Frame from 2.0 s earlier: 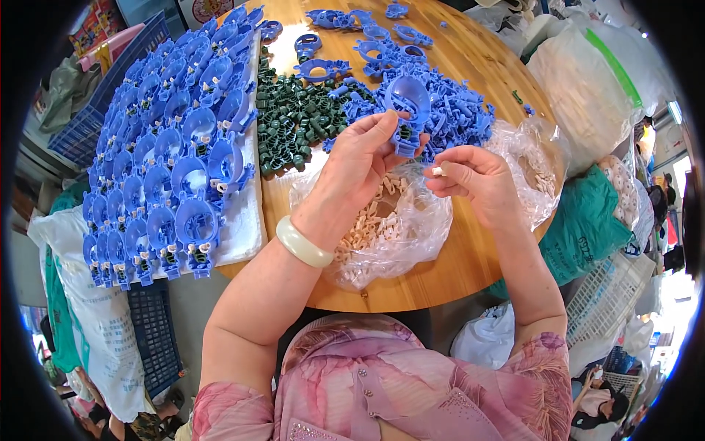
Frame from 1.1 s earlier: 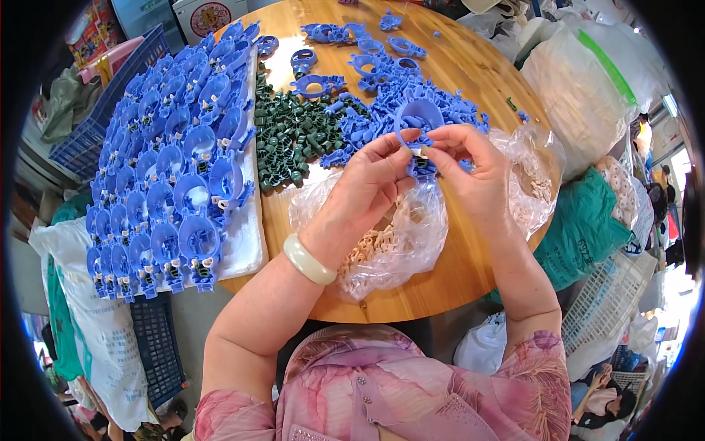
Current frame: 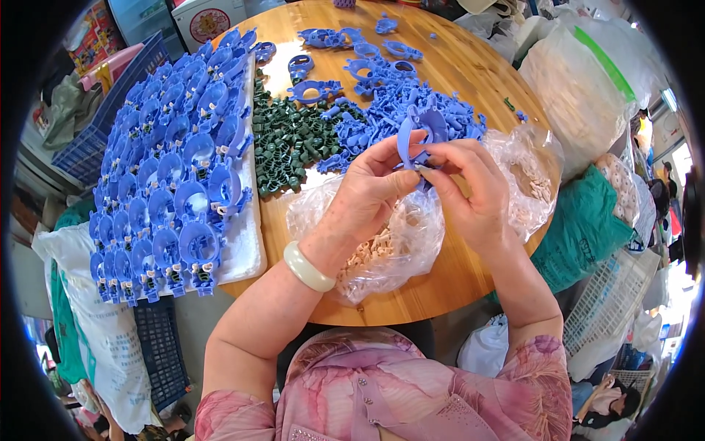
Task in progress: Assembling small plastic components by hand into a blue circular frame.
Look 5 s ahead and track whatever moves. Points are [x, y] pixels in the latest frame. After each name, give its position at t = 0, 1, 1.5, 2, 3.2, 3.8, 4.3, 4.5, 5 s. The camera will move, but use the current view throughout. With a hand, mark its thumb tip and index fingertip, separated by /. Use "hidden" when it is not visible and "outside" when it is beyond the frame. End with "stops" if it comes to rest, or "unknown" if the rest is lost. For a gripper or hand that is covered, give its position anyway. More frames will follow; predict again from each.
small pale pink plastic peg: hidden hidden hidden hidden [470, 161] [452, 144] [437, 156] stops
left hand: [417, 176]/[418, 135] [424, 182]/[418, 131] [422, 183]/[420, 136] [412, 179]/[413, 138] [410, 156]/[418, 138] [412, 160]/[420, 137] [418, 172]/[417, 135] [419, 177]/[419, 136] [421, 180]/[420, 135]
right hand: [432, 170]/[432, 151] [433, 178]/[439, 177] [435, 176]/[439, 169] [430, 176]/[432, 175] [483, 163]/[474, 150] [464, 158]/[460, 152] [447, 162]/[454, 157] [442, 165]/[449, 160] [445, 168]/[449, 160]

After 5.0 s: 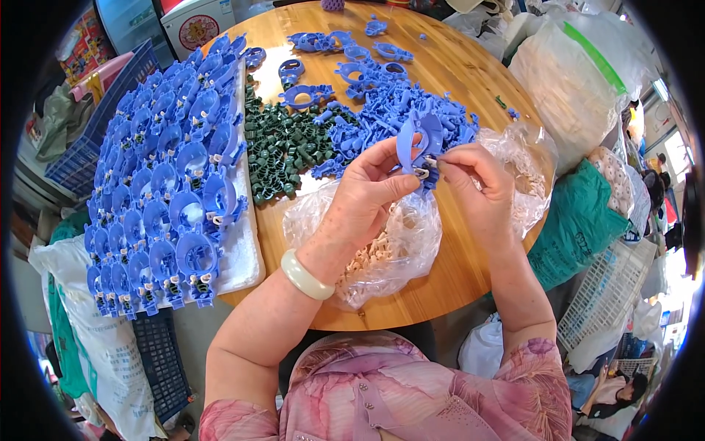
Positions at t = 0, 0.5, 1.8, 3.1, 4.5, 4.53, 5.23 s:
blue circular plastic frame: [420, 143] [422, 147] [436, 150] [400, 146] [413, 171] [414, 171] [412, 182]
small blue plastic piece: hidden hidden hidden hidden [433, 156] [430, 157] [415, 164]
left hand: [417, 182]/[414, 138] [421, 186]/[415, 140] [412, 185]/[434, 158] [365, 146]/[369, 125] [386, 162]/[390, 148] [387, 162]/[391, 148] [390, 167]/[397, 153]
right hand: [440, 170]/[444, 162] [435, 168]/[437, 170] [452, 142]/[442, 149] [445, 172]/[440, 158] [438, 170]/[437, 149] [435, 171]/[433, 149] [428, 177]/[421, 157]

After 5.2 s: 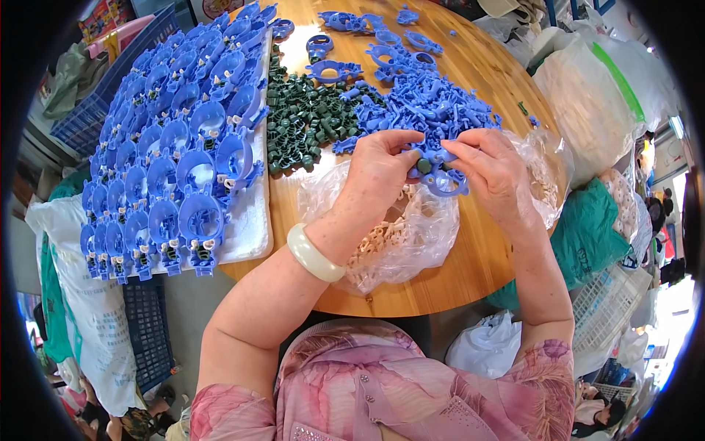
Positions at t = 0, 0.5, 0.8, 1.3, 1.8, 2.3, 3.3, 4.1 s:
blue circular plastic frame: [438, 170] [438, 174] [439, 176] [440, 179] [440, 181] [440, 176] [433, 150] [436, 153]
small blue plastic piece: [444, 152] [442, 156] [443, 158] [444, 161] [444, 165] [444, 160] [467, 199] [472, 196]
left hand: [418, 152]/[425, 140] [418, 154]/[424, 144] [418, 155]/[425, 145] [419, 159]/[424, 148] [421, 161]/[425, 146] [421, 156]/[425, 141] [403, 134]/[410, 119] [406, 138]/[412, 125]
right hand: [454, 167]/[452, 146] [458, 168]/[450, 149] [459, 170]/[451, 152] [461, 171]/[450, 152] [456, 175]/[452, 159] [456, 171]/[451, 151] [478, 197]/[473, 189] [478, 202]/[470, 182]

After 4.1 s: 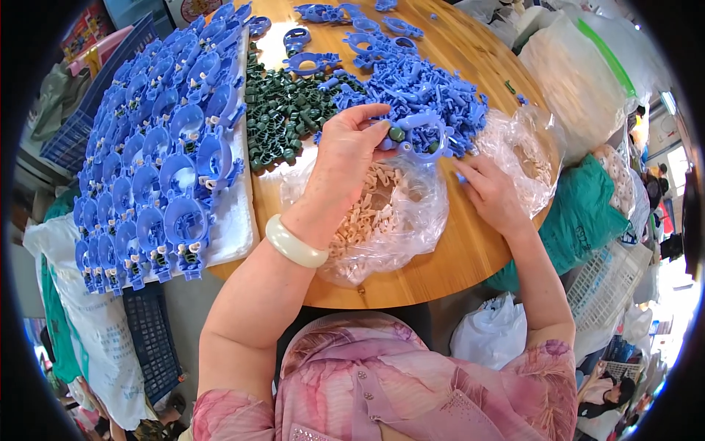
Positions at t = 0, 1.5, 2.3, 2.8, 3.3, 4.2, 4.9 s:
blue circular plastic frame: [419, 136] [415, 122] [418, 126] [419, 125] [424, 125] [440, 134] [205, 102]
small blue plastic piece: [460, 178] [414, 141] [410, 147] [410, 146] [415, 147] hidden hidden
left hand: [386, 122]/[391, 109] [384, 119]/[385, 108] [391, 124]/[391, 113] [392, 120]/[387, 108] [394, 120]/[391, 107] [411, 134]/[410, 112] [185, 141]/[171, 109]
right hand: [467, 183]/[458, 163] [421, 151]/[419, 133] [418, 158]/[418, 144] [419, 157]/[420, 136] [420, 156]/[422, 143] [455, 151]/[464, 129] [458, 137]/[453, 124]

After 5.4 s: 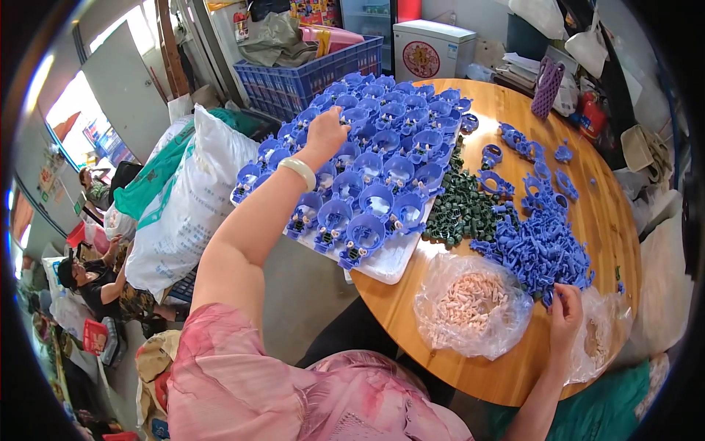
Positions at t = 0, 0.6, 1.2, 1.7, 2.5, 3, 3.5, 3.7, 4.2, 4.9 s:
blue circular plastic frame: [495, 184] [495, 184] [495, 184] [531, 201] [557, 263] [541, 244] [541, 246] [541, 245] [546, 258] [554, 277]
small dark green plastic piece: hidden hidden [538, 295] [538, 295] [537, 295] [537, 295] [540, 297] [540, 298] [556, 288] [541, 297]
left hand: [348, 127]/[338, 110] [344, 137]/[335, 128] [491, 171]/[490, 161] [514, 199]/[533, 187] [553, 265]/[559, 249] [536, 239]/[543, 235] [538, 241]/[542, 240] [536, 242]/[542, 238] [538, 263]/[547, 250] [542, 285]/[554, 270]
right hand: [556, 297]/[556, 289] [552, 298]/[550, 292] [547, 300]/[545, 294] [550, 296]/[552, 286] [559, 291]/[561, 283] [539, 302]/[545, 296] [540, 304]/[544, 298] [541, 305]/[543, 299] [553, 300]/[557, 295] [538, 307]/[546, 302]

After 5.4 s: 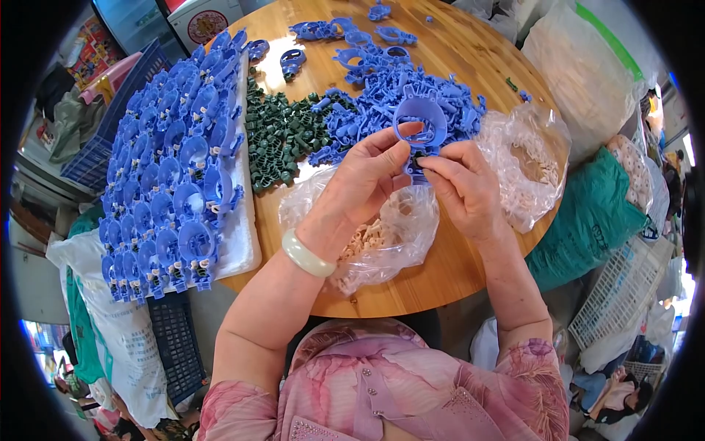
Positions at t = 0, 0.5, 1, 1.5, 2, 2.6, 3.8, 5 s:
blue circular plastic frame: [420, 130] [370, 93] [372, 93] [375, 101] [388, 105] [393, 109] [393, 111] [388, 113]
small dark green plastic piece: [418, 161] [377, 117] [382, 119] [388, 126] [405, 136] hidden hidden [401, 143]
small cream plastic peg: hidden hidden hidden hidden [401, 124] [398, 138] [398, 140] [391, 138]
left hand: [404, 140]/[417, 126] [347, 95]/[375, 89] [358, 98]/[378, 94] [362, 108]/[378, 99] [387, 131]/[389, 97] [396, 142]/[393, 98] [406, 153]/[388, 93] [387, 134]/[389, 105]
right hand: [429, 173]/[429, 162] [385, 221]/[379, 212] [373, 213]/[367, 202] [415, 162]/[411, 156] [421, 123]/[420, 114] [417, 146]/[408, 135] [409, 143]/[413, 139] [522, 159]/[520, 150]

